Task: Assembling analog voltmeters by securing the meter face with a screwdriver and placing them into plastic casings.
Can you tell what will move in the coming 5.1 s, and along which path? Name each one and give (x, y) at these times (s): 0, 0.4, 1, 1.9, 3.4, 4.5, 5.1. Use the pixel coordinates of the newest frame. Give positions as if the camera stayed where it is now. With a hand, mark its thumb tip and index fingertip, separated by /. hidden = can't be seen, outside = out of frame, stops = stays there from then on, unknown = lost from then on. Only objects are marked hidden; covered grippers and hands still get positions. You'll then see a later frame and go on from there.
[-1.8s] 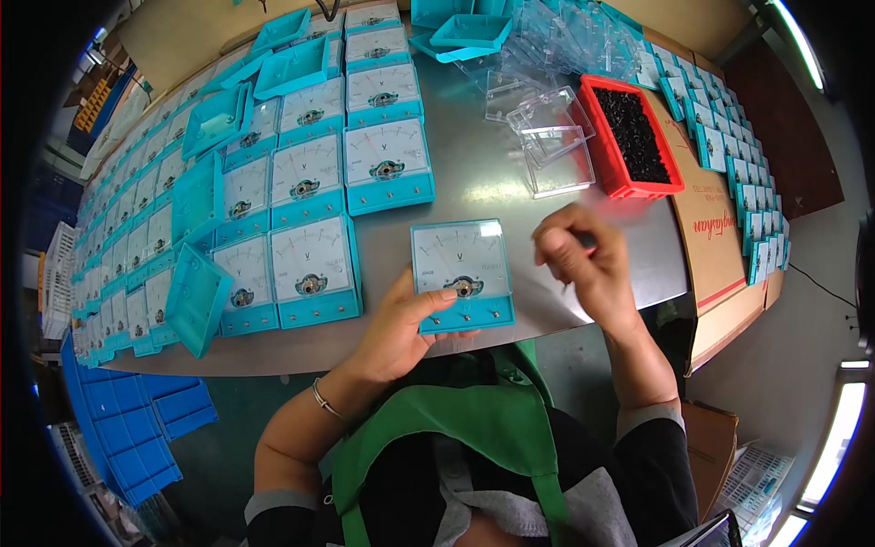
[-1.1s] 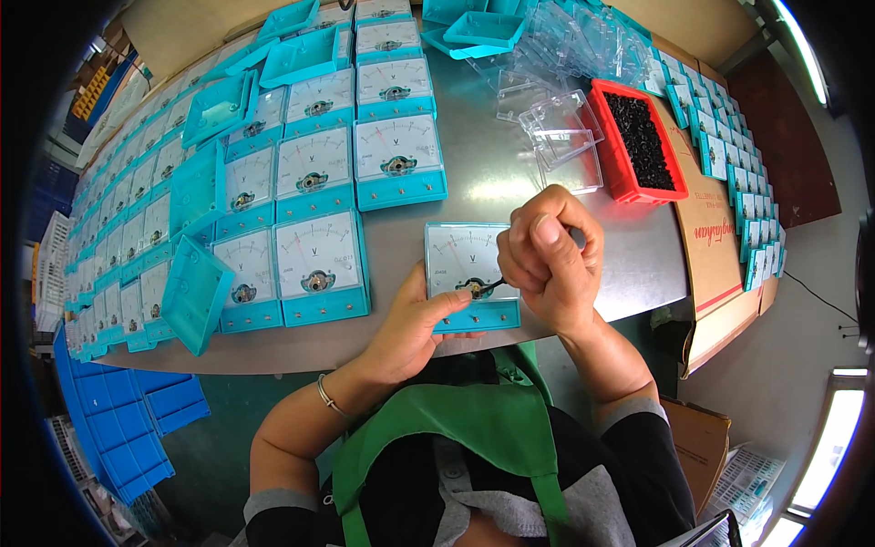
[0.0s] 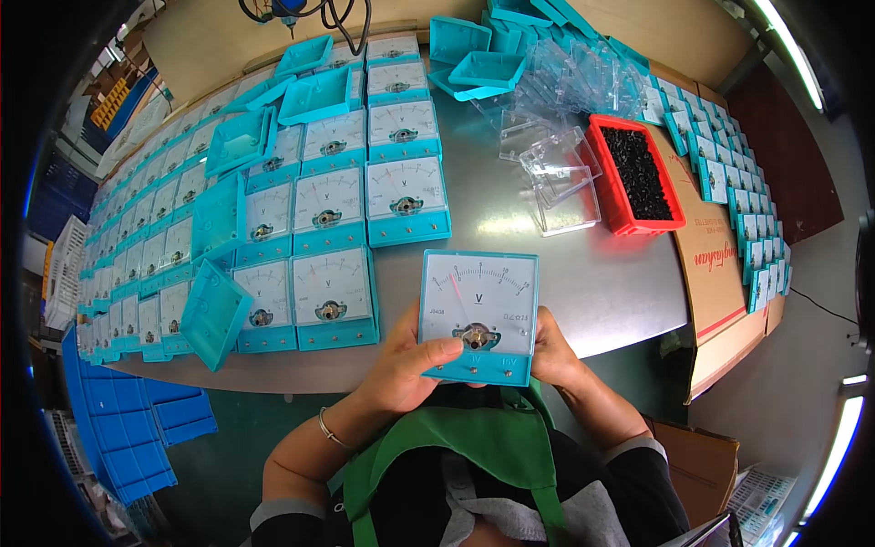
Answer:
teal analog voltmeter: (477, 317) (474, 328) (458, 324) (214, 474) (407, 358) (441, 306) (440, 286)
teal plastic casing: (216, 315) (216, 315) (216, 315) (224, 299) (464, 320) (436, 330) (437, 313)
left hand: (458, 347)/(465, 295) (455, 352)/(468, 305) (444, 350)/(453, 301) (234, 514)/(182, 412) (427, 354)/(405, 269) (446, 365)/(465, 315) (452, 335)/(443, 283)
right hand: (488, 353)/(477, 337) (483, 366)/(478, 352) (498, 338)/(487, 332) (267, 318)/(242, 313) (485, 369)/(468, 290) (539, 281)/(541, 270) (694, 183)/(710, 184)

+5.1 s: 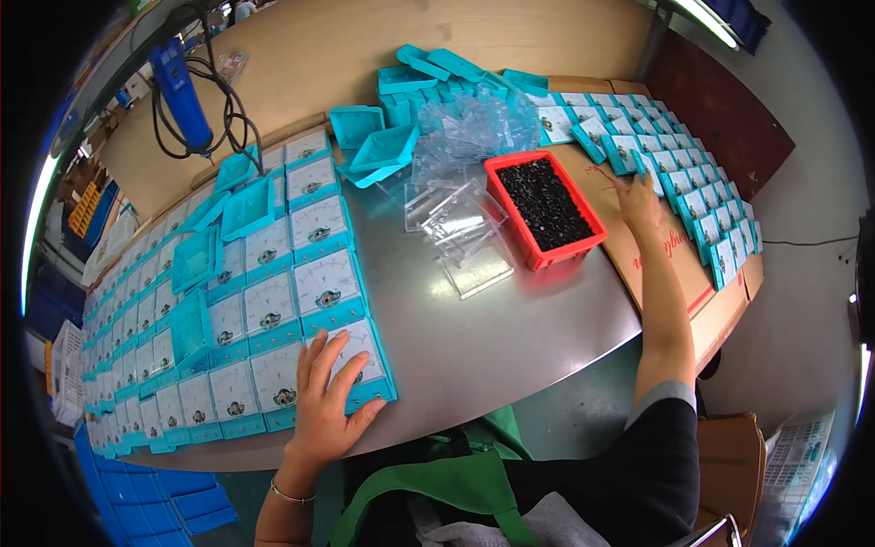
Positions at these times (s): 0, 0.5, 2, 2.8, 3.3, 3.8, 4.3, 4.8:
teal analog voltmeter: (350, 366) (322, 353) stops
red-handled screwdriver: hidden hidden (492, 315) (521, 249) (508, 295) (495, 339) (537, 308) (515, 315)
teal analog voltmeter: (647, 172) (372, 310) (350, 382) (369, 375) (360, 391) (365, 398) (368, 395) (364, 388)
clear plastic cover: (477, 268) (477, 268) (458, 284) (458, 322) stops
left hand: (383, 403)/(362, 361) (361, 316)/(394, 302) (370, 405)/(373, 376) (376, 400)/(379, 371) (373, 415)/(377, 387) (380, 422)/(384, 392) (383, 425)/(387, 394) (378, 420)/(387, 395)
right hand: (617, 182)/(636, 176) (458, 356)/(433, 339) (478, 309)/(481, 307) (496, 256)/(505, 243) (525, 252)/(522, 244) (482, 345)/(478, 339) (479, 344)/(475, 348) (477, 340)/(460, 328)

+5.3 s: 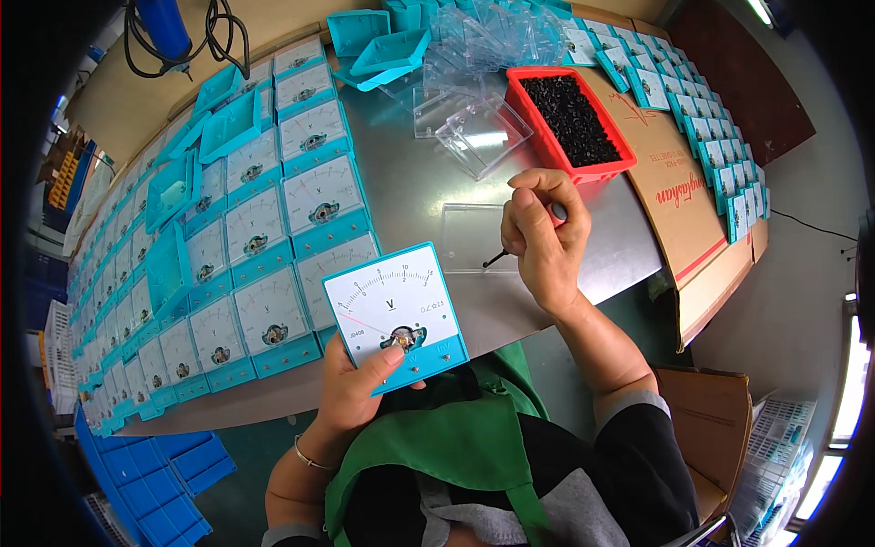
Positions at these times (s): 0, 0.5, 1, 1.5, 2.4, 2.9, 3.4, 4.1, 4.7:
red-handled screwdriver: (522, 239) (517, 237) (527, 243) (483, 282) hidden hidden (499, 302) hidden hidden
teal analog voltmeter: (395, 317) (389, 321) (390, 302) (415, 306) (433, 320) (437, 324) (391, 315) (337, 303) (377, 311)
clear plastic cover: (477, 238) (477, 238) (485, 233) (410, 282) (435, 306) (438, 309) (390, 301) (309, 290) (345, 299)
teal plastic casing: (390, 53) (390, 53) (390, 53) (390, 53) (390, 53) (390, 53) (390, 53) (394, 45) (466, 227)
small black plug: hidden (480, 262) (486, 261) (415, 312) hidden hidden hidden hidden hidden
left hand: (397, 352)/(403, 318) (391, 355)/(396, 323) (388, 330)/(388, 297) (341, 296)/(400, 282) (418, 359)/(426, 306) (423, 364)/(433, 316) (389, 357)/(403, 310) (338, 348)/(308, 226) (370, 354)/(363, 229)
right hand: (519, 190)/(513, 187) (487, 230)/(475, 232) (514, 269)/(502, 223) (458, 331)/(427, 270) (446, 346)/(439, 335) (444, 366)/(443, 348) (462, 326)/(444, 310) (409, 71)/(412, 64) (498, 251)/(510, 211)

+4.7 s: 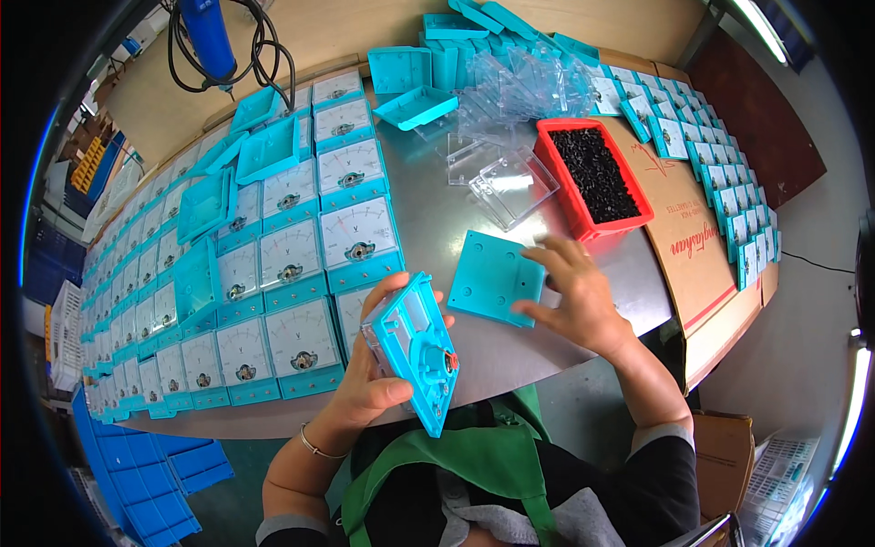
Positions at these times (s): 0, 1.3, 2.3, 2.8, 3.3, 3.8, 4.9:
red-handled screwdriver: hidden hidden hidden hidden (599, 264) hidden (604, 324)
teal analog voltmeter: (414, 351) (439, 299) (305, 238) (399, 93) (400, 91) (407, 84) (394, 88)
clear plastic cover: (384, 338) (424, 294) (299, 223) (397, 86) (398, 85) (408, 77) (393, 82)
teal plastic casing: (496, 278) (468, 277) (306, 226) (412, 103) (416, 102) (420, 93) hidden
teal plastic casing: (416, 108) (416, 108) (380, 63) (525, 242) (521, 262) (527, 256) (527, 256)
teal analog voltmeter: hidden hidden hidden hidden hidden (645, 110) (490, 283)
left hand: (408, 391)/(404, 273) (479, 355)/(460, 284) (286, 276)/(267, 221) (391, 103)/(405, 81) (393, 113)/(400, 85) (409, 105)/(405, 62) (482, 296)/(490, 277)
right hand: (523, 300)/(537, 263) (479, 343)/(485, 258) (403, 65)/(407, 59) (567, 283)/(562, 263) (534, 309)/(538, 302) (604, 120)/(611, 111) (605, 275)/(591, 275)

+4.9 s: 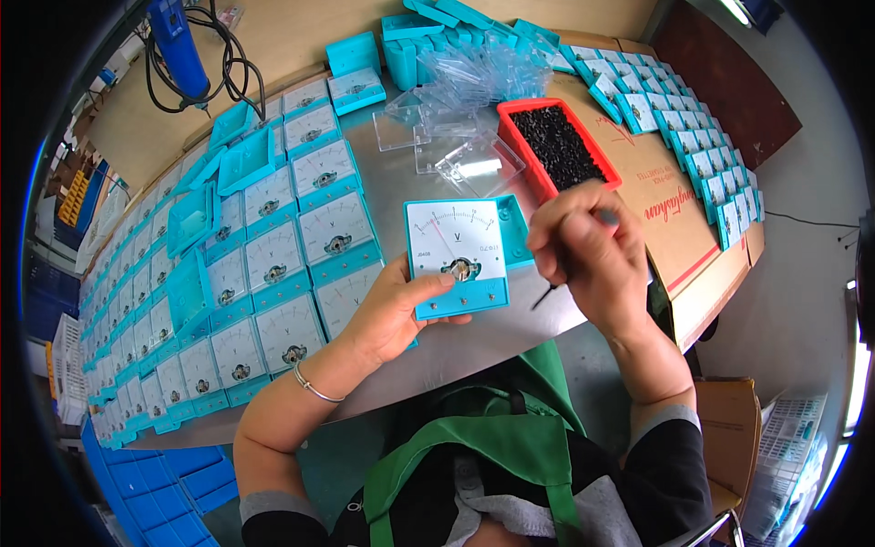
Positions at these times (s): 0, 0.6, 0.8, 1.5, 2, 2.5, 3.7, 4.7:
red-handled screwdriver: (563, 278) (554, 297) (569, 306) (497, 155) (552, 202) hidden (535, 325) (564, 301)
teal analog voltmeter: (457, 258) (500, 305) (505, 308) (503, 304) (512, 356) (550, 354) (519, 374) (520, 368)
clear plastic cover: (480, 167) (480, 167) (480, 167) (471, 171) (486, 208) (507, 308) stops
left hand: (449, 270)/(457, 253) (498, 318)/(502, 300) (504, 321)/(505, 305) (507, 320)/(510, 305) (499, 383)/(501, 354) (532, 382)/(541, 345) (502, 396)/(515, 369) (496, 393)/(507, 370)
right hand: (556, 230)/(544, 232) (611, 232)/(597, 240) (626, 248)/(611, 257) (483, 162)/(489, 162) (527, 219)/(522, 211) (555, 168)/(553, 165) (531, 335)/(523, 325) (524, 306)/(521, 299)

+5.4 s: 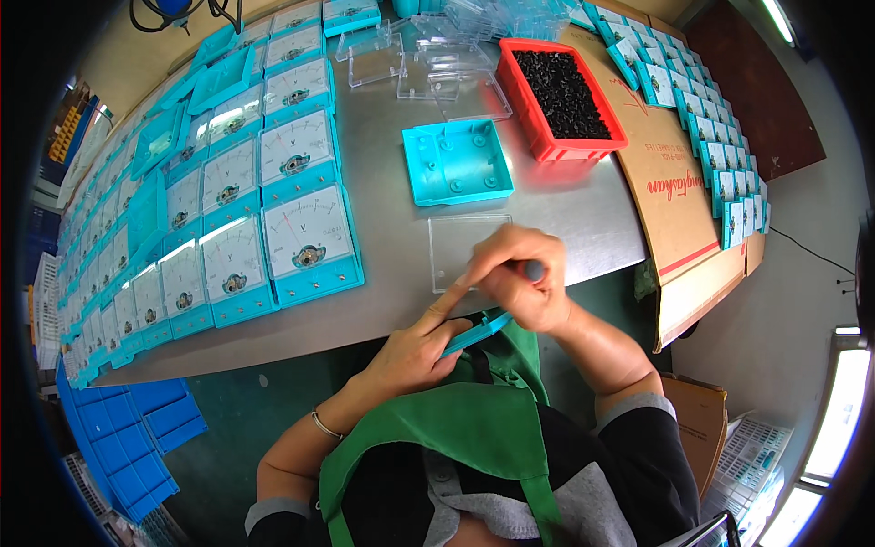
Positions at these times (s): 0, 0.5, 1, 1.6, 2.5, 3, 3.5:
red-handled screwdriver: (529, 271) (526, 270) (521, 268) (515, 266) (531, 301) hidden hidden
teal analog voltmeter: (477, 332) (442, 333) (392, 285) (432, 272) (449, 289) (449, 298) (459, 305)
clear plastic cover: (466, 252) (466, 252) (477, 250) (433, 249) (449, 274) (449, 282) (460, 289)
small black plug: (474, 284) (474, 284) (476, 280) (435, 280) hidden hidden hidden
left hand: (453, 351)/(465, 328) (432, 366)/(432, 336) (391, 315)/(388, 280) (357, 257)/(420, 256) (437, 327)/(446, 289) (431, 331)/(449, 295) (443, 338)/(459, 303)
right hand: (482, 281)/(478, 292) (495, 246)/(482, 250) (502, 282)/(487, 240) (476, 308)/(463, 236) (494, 311)/(473, 307) (460, 326)/(452, 313) (467, 337)/(462, 323)

